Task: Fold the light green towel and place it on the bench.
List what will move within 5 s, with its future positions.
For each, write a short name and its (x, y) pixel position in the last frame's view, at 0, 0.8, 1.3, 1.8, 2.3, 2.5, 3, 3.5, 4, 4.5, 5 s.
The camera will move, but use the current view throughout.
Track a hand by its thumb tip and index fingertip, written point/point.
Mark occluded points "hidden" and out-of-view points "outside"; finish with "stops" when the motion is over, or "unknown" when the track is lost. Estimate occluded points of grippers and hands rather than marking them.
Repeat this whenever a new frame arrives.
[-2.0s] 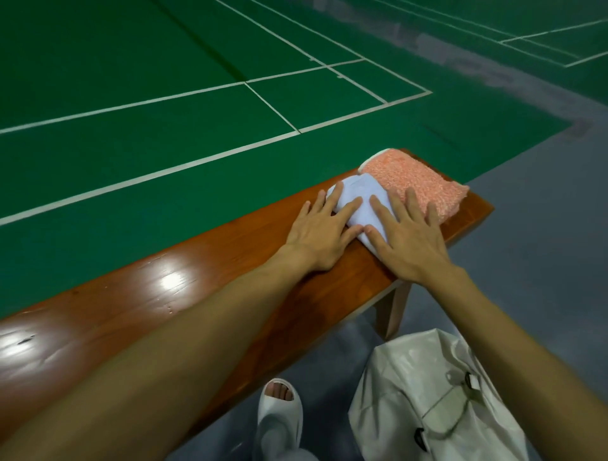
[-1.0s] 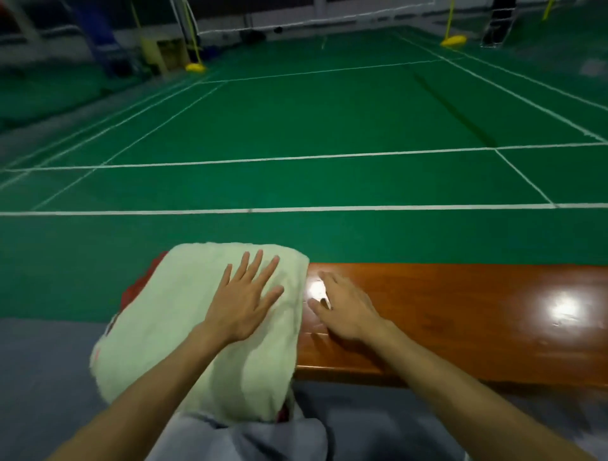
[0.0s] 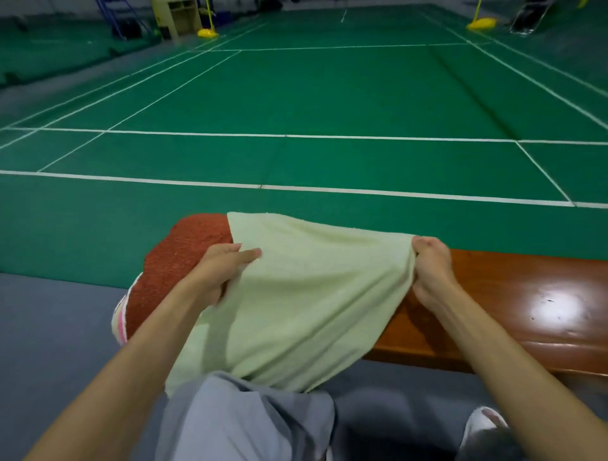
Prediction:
light green towel: (304, 290) (408, 315) (409, 321) (407, 319) (415, 315) (417, 319) (417, 267) (411, 275) (402, 314) stops
left hand: (261, 255)/(260, 259) (378, 270)/(353, 248) (386, 284)/(372, 255) (361, 289)/(356, 293) (362, 276)/(366, 260) (360, 273)/(360, 261) (361, 166)/(359, 166) (362, 271)/(352, 268) (372, 306)/(362, 312) (408, 298)/(391, 261) (371, 268)/(352, 248)
right hand: (411, 245)/(405, 243) (503, 268)/(525, 253) (497, 292)/(505, 267) (528, 314)/(540, 325) (581, 292)/(562, 268) (575, 292)/(569, 278) (594, 166)/(595, 168) outside/(607, 299) (566, 364)/(568, 369) (456, 300)/(464, 266) (497, 286)/(515, 263)

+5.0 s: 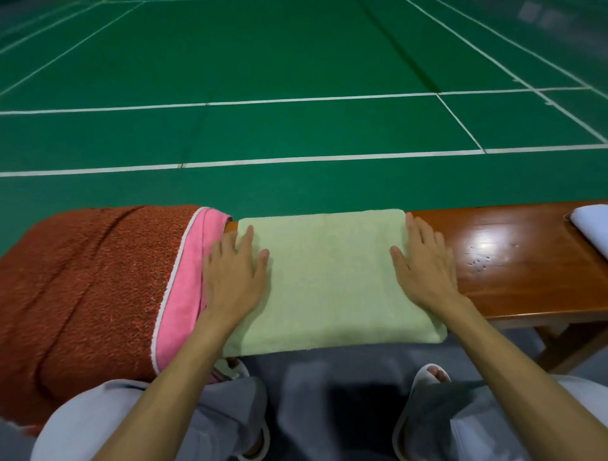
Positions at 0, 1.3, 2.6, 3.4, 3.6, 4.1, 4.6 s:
light green towel: (331, 280) (333, 267) (329, 270) (339, 270) (341, 270) (314, 275) (306, 273)
left hand: (266, 250)/(246, 231) (234, 237)/(237, 227) (319, 268)/(310, 235) (322, 264)/(305, 230) (324, 267)/(305, 233) (288, 214)/(320, 223) (275, 283)/(281, 229)
right hand: (394, 248)/(410, 222) (443, 230)/(436, 213) (337, 269)/(338, 238) (397, 245)/(415, 255) (407, 236)/(415, 233) (309, 258)/(318, 187) (336, 269)/(342, 210)

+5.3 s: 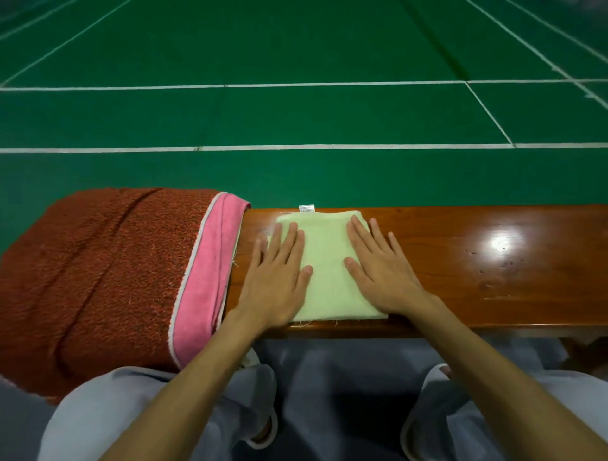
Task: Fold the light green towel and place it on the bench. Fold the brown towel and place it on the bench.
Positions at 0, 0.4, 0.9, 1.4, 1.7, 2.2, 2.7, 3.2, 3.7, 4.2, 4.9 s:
light green towel: (328, 266) (328, 270) (322, 275) (334, 256) (338, 253) (338, 255) (327, 261) (457, 257) outside outside hidden
reddish-brown towel with white edging: (105, 279) (105, 279) (105, 279) (105, 279) (105, 279) (105, 279) (105, 279) (105, 279) hidden hidden (115, 287)
left hand: (308, 263)/(299, 228) (301, 276)/(298, 240) (294, 304)/(294, 301) (303, 224)/(291, 234) (298, 225)/(279, 222) (333, 249)/(333, 223) (292, 246)/(257, 249) (388, 221)/(362, 226) (573, 217)/(555, 218) (581, 240)/(561, 204) (84, 254)/(75, 252)
right hand: (347, 257)/(352, 221) (350, 271)/(355, 229) (361, 318)/(354, 305) (363, 230)/(370, 230) (356, 223)/(369, 240) (332, 240)/(336, 217) (354, 242)/(372, 220) (442, 257)/(461, 269) outside outside (206, 266)/(217, 260)

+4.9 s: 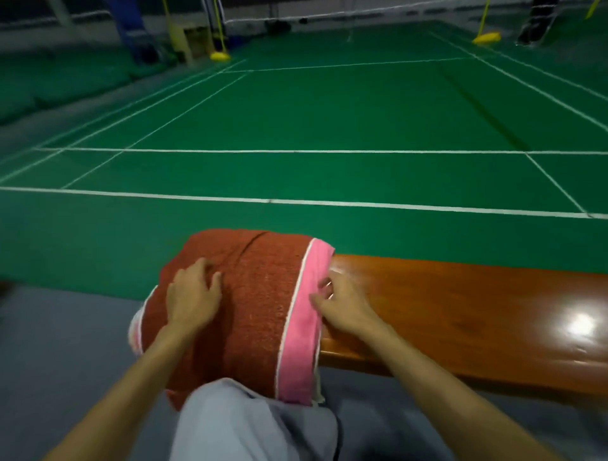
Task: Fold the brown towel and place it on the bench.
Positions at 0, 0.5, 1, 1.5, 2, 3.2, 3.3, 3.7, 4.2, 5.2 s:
reddish-brown towel with white edging: (239, 304) (235, 307) (383, 320) (437, 333) (433, 332) (443, 329) (441, 328) (442, 319) (465, 201) (429, 318)
left hand: (220, 275)/(212, 273) (172, 259)/(168, 257) (359, 278)/(345, 274) (375, 310)/(353, 284) (410, 306)/(397, 274) (352, 291)/(357, 273) (350, 288)/(355, 277) (348, 255)/(354, 259) (359, 202)/(360, 204) (423, 311)/(412, 277)
right hand: (311, 295)/(318, 292) (297, 270)/(299, 275) (481, 278)/(476, 283) (511, 293)/(513, 294) (460, 318)/(463, 285) (548, 312)/(532, 291) (541, 313)/(529, 305) (559, 274)/(537, 276) outside/(597, 201) (428, 313)/(421, 280)

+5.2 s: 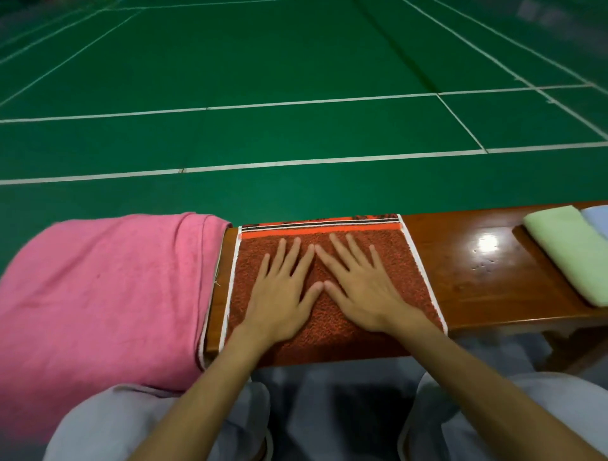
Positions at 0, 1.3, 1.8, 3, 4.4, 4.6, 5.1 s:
reddish-brown towel with white edging: (328, 285) (334, 288) (333, 230) (335, 279) (323, 277) (312, 272) (298, 274)
left hand: (319, 280)/(310, 244) (243, 262)/(230, 228) (223, 209)/(220, 205) (325, 279)/(315, 247) (292, 216)/(320, 222) (291, 269)/(305, 245) (266, 264)/(248, 216)
right hand: (324, 281)/(318, 245) (421, 251)/(419, 203) (449, 190)/(445, 175) (338, 277)/(337, 245) (307, 262)/(307, 247) (332, 230)/(326, 231) (312, 281)/(322, 245)

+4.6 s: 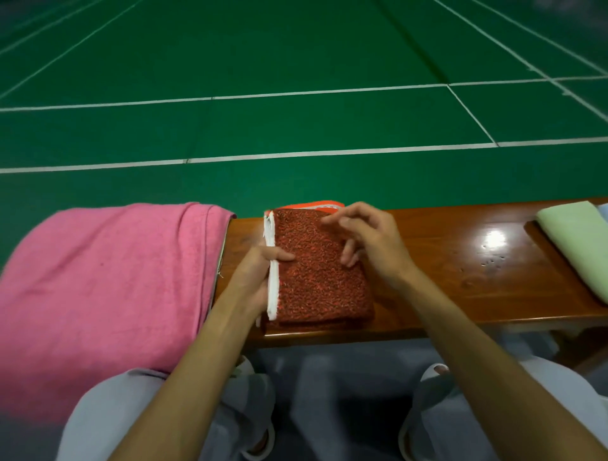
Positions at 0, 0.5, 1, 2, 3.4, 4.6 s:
reddish-brown towel with white edging: (317, 264) (302, 266) (298, 264) (313, 279) (326, 253) (432, 242)
left hand: (296, 261)/(310, 237) (270, 256)/(252, 206) (289, 254)/(284, 227) (293, 345)/(307, 288) (306, 245)/(305, 225) (403, 235)/(399, 225)
right hand: (339, 222)/(332, 222) (317, 273)/(327, 237) (298, 273)/(302, 234) (342, 340)/(326, 286) (346, 247)/(350, 221) (466, 247)/(475, 225)

